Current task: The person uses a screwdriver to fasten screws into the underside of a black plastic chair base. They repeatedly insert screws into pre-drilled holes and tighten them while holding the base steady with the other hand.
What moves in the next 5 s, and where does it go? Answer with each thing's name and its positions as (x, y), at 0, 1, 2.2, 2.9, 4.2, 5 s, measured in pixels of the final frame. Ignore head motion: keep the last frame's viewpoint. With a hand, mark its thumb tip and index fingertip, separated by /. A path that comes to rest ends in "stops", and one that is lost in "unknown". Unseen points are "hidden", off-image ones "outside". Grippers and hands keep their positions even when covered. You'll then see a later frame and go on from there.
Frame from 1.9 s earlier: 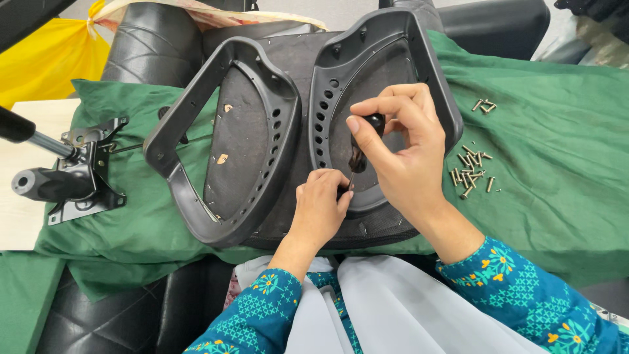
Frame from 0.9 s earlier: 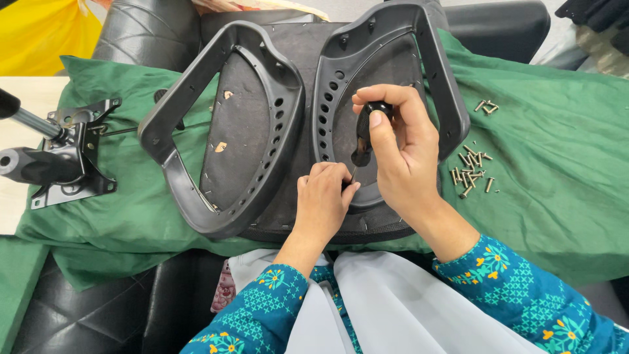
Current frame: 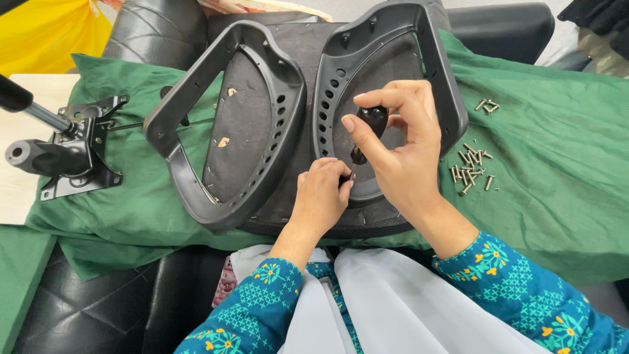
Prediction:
black-handled screwdriver: (364, 140) (436, 134) (388, 152) (392, 150) (398, 136) (380, 138)
left hand: (350, 183)/(348, 178) (358, 178)/(341, 152) (346, 178)/(344, 177) (355, 181)/(346, 164) (370, 192)/(349, 178) (353, 180)/(348, 175)
right hand: (348, 120)/(361, 103) (473, 122)/(478, 124) (399, 168)/(392, 157) (401, 166)/(410, 148) (394, 125)/(426, 90) (380, 120)/(393, 89)

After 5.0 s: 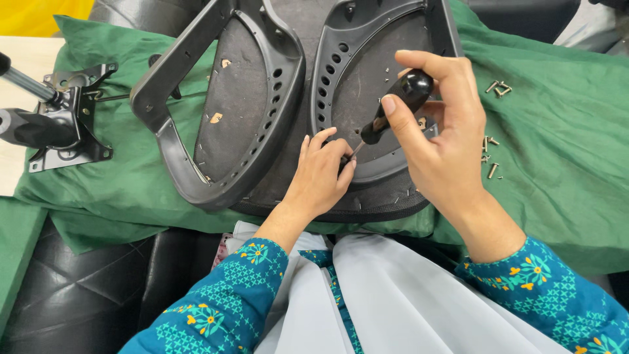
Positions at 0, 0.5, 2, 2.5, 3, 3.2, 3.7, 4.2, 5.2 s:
black-handled screwdriver: (385, 116) (373, 123) (369, 114) (361, 118) (362, 121) (362, 118) (366, 121) (426, 121) (415, 129)
left hand: (354, 163)/(348, 157) (355, 169)/(348, 161) (353, 167)/(344, 163) (364, 173)/(344, 156) (369, 177)/(348, 151) (370, 178)/(347, 149) (371, 176)/(347, 157) (358, 161)/(294, 135) (357, 160)/(326, 152)
right hand: (386, 96)/(403, 61) (373, 111)/(389, 84) (369, 90)/(377, 66) (357, 97)/(365, 76) (356, 101)/(368, 83) (363, 89)/(358, 66) (354, 94)/(367, 76) (453, 92)/(455, 87) (429, 116)/(443, 97)

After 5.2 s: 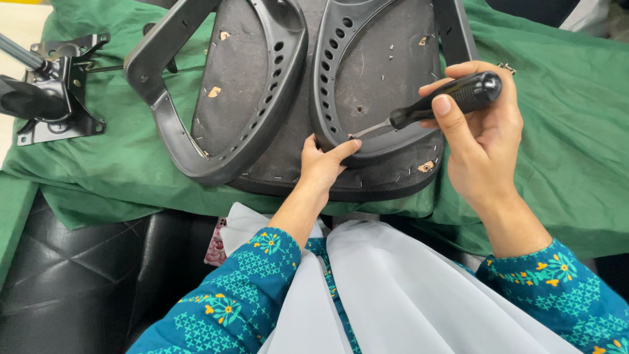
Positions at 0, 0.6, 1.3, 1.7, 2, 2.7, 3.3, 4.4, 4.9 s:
black-handled screwdriver: (423, 110) (459, 58) (409, 116) (403, 125) (403, 125) (396, 131) (394, 133) (400, 127) (433, 109)
left hand: (357, 143)/(325, 133) (358, 145)/(332, 138) (341, 136)/(348, 137) (324, 129)/(327, 128) (323, 128)/(334, 131) (327, 131)/(335, 133) (328, 129)/(343, 138) (329, 135)/(340, 135) (329, 136)/(336, 133)
right hand: (439, 96)/(454, 76) (507, 18)/(509, 20) (439, 124)/(441, 123) (434, 132)/(434, 127) (435, 134)/(434, 127) (427, 138)/(426, 133) (426, 140)/(426, 135) (434, 135)/(436, 127) (466, 87)/(480, 79)

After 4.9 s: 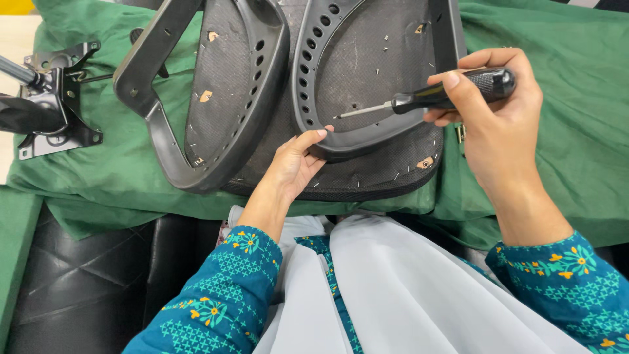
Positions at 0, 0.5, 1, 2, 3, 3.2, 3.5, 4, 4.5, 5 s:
black-handled screwdriver: (421, 99) (411, 106) (406, 107) (377, 67) (362, 63) (357, 58) (352, 63) (353, 66) (350, 67) (381, 79)
left hand: (322, 133)/(330, 129) (323, 130)/(324, 128) (323, 126)/(325, 132) (320, 128)/(322, 131) (324, 134)/(326, 132) (327, 135)/(327, 133) (327, 137)/(325, 133) (328, 133)/(313, 130) stops
right hand: (452, 74)/(468, 64) (433, 85)/(448, 72) (427, 84)/(443, 73) (396, 13)/outside outside (384, 8)/outside (365, 3)/outside (349, 15)/outside (350, 20)/outside (373, 68)/(400, 52)

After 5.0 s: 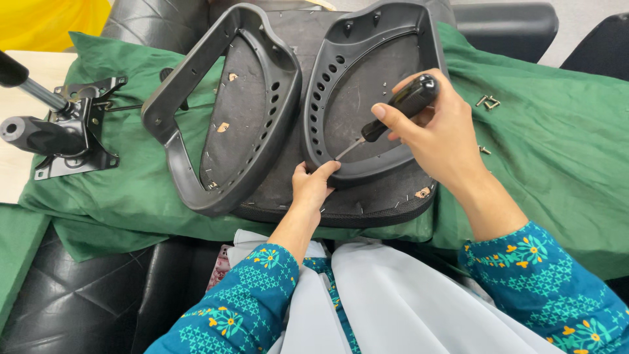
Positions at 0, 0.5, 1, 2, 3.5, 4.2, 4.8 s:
black-handled screwdriver: (385, 120) (427, 120) (381, 150) (387, 97) (383, 153) (382, 163) (388, 166)
left hand: (336, 163)/(319, 159) (336, 161)/(319, 158) (333, 158)/(314, 158) (324, 148)/(304, 150) (353, 165)/(340, 180) (354, 174)/(354, 180) (355, 175)/(354, 178)
right hand: (379, 111)/(401, 99) (460, 109)/(451, 112) (385, 174)/(384, 147) (377, 109)/(383, 109) (376, 156)/(381, 153) (368, 177)/(379, 164) (370, 181)/(368, 162)

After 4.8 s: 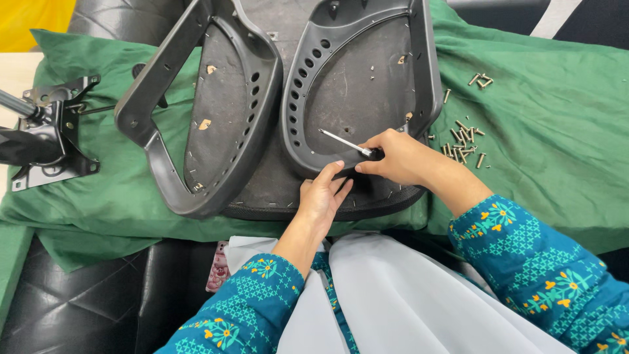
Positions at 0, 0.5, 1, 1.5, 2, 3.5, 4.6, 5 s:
black-handled screwdriver: (374, 153) (383, 161) (404, 133) (415, 110) (404, 115) (400, 114) (387, 107) (381, 104)
left hand: (340, 164)/(341, 166) (347, 180)/(346, 205) (367, 149)/(350, 135) (379, 176)/(352, 149) (374, 176)/(350, 148) (380, 173)/(351, 153) stops
right hand: (355, 170)/(353, 150) (367, 175)/(359, 150) (417, 152)/(400, 102) (421, 91)/(448, 51) (405, 99)/(427, 58) (419, 82)/(426, 53) (408, 63)/(388, 35) (402, 73)/(384, 47)

